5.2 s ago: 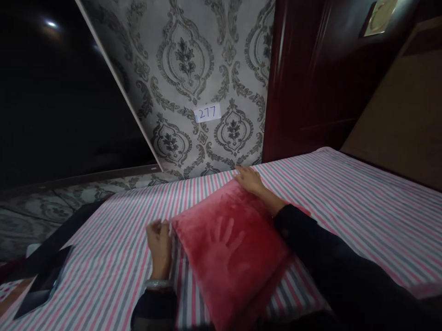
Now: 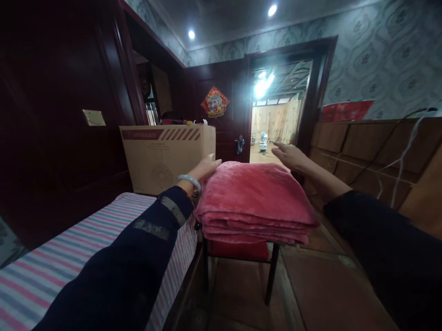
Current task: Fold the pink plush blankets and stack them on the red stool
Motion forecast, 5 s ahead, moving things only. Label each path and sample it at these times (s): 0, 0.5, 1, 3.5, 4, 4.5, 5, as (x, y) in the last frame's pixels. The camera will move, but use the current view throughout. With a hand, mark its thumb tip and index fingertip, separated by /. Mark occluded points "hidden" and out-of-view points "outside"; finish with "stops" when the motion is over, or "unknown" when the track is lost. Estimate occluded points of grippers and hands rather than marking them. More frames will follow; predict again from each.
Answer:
left hand: (224, 159)/(220, 154) (242, 175)/(237, 170) (226, 174)/(224, 170) (245, 168)/(241, 168) (232, 168)/(230, 172) (243, 177)/(240, 170) (244, 179)/(239, 171)
right hand: (269, 150)/(269, 146) (248, 173)/(248, 174) (251, 172)/(248, 170) unknown

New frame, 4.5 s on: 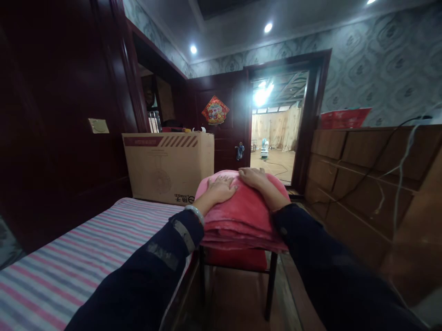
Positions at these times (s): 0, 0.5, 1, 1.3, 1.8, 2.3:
left hand: (236, 183)/(234, 176) (237, 185)/(234, 177) (234, 202)/(235, 186) (229, 187)/(231, 176) (233, 192)/(231, 180) (256, 238)/(257, 211)

